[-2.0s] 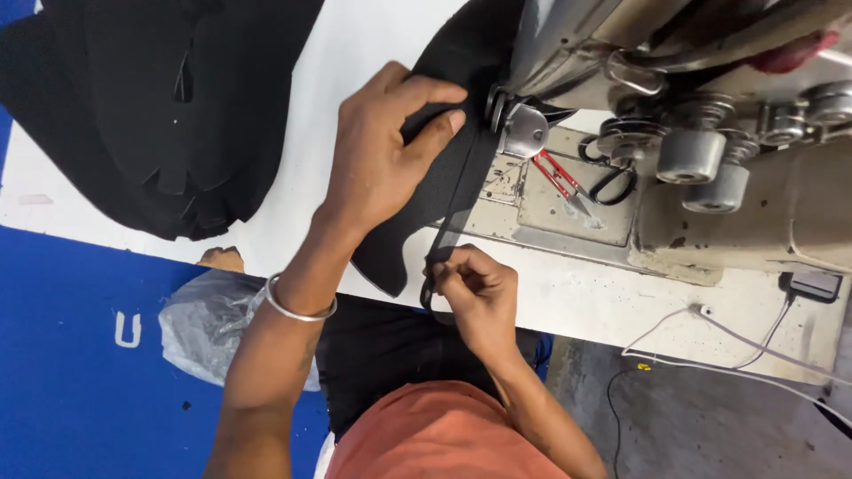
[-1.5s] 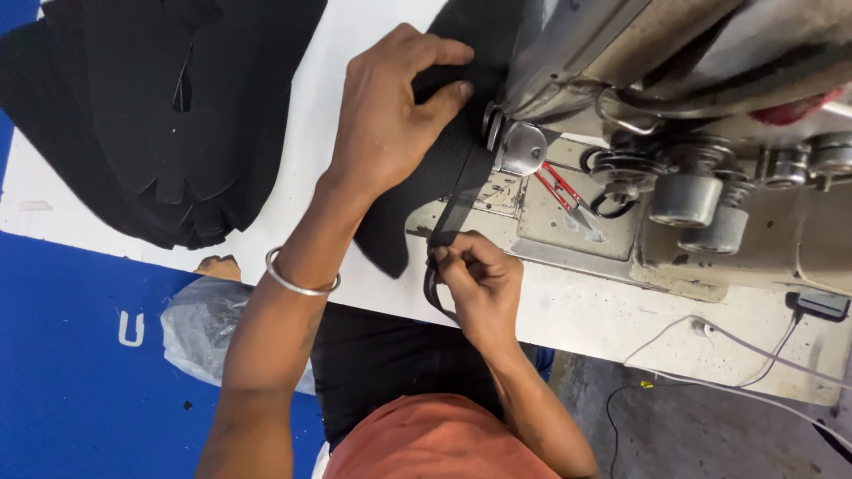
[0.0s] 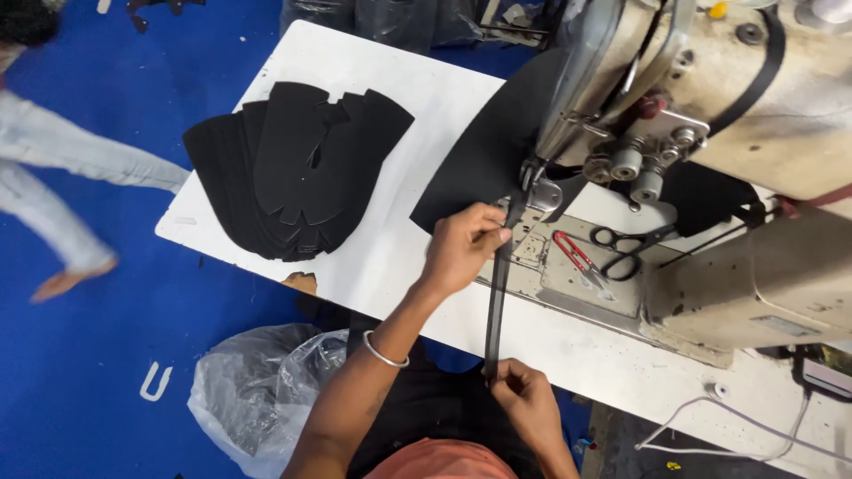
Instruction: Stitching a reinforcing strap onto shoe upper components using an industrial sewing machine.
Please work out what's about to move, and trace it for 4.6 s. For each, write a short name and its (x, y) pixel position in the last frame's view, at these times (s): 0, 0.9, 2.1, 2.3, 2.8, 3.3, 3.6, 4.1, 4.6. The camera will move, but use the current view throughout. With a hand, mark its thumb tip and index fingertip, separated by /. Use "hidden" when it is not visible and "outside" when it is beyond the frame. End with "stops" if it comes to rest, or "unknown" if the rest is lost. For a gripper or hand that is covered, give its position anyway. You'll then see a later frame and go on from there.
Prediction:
black reinforcing strap: (498, 293) (525, 310) (509, 288) (512, 284) (502, 252) (517, 287) (519, 297) (499, 319) (504, 313)
left hand: (508, 230)/(503, 217) (513, 234)/(512, 226) (504, 226)/(503, 218) (502, 224)/(506, 218) (499, 255)/(495, 242) (497, 368)/(494, 349) (530, 333)/(523, 326) (507, 347)/(513, 337) (526, 400)/(531, 394)
right hand: (497, 384)/(491, 381) (551, 428)/(545, 420) (559, 463)/(556, 455) (532, 351)/(530, 345) (506, 230)/(502, 237) (516, 346)/(511, 345) (531, 408)/(519, 393) unknown

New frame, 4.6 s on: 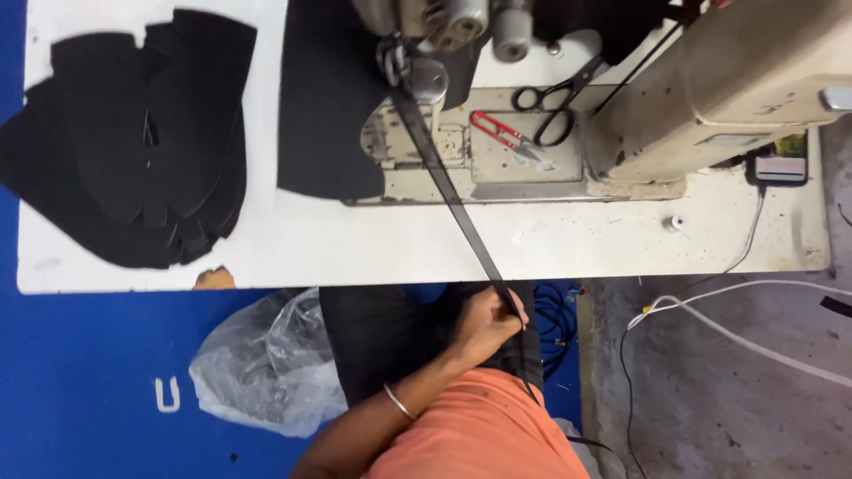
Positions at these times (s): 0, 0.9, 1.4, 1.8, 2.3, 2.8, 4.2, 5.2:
black fabric shoe upper: (330, 90) (330, 90) (330, 90) (379, 28) (332, 38) stops
black fabric shoe upper: (150, 122) (150, 122) (150, 122) (150, 122) (170, 121) (90, 67) (380, 159) (377, 122)
black reinforcing strap: (469, 233) (462, 222) (434, 179) (422, 180) (420, 172) (415, 174) (418, 246) (409, 224)
left hand: (515, 316)/(519, 309) (507, 368)/(512, 362) (333, 189)/(286, 155) outside (163, 105)/(86, 106) (83, 52)/outside (378, 158)/(361, 120) (376, 121)/(362, 85)
right hand: (588, 467)/(585, 452) (403, 115)/(402, 140) (418, 167)/(415, 185) (410, 182)/(402, 195) (406, 194)/(395, 205) (413, 216)/(397, 225) (395, 369)/(398, 384) (388, 333)/(387, 348)

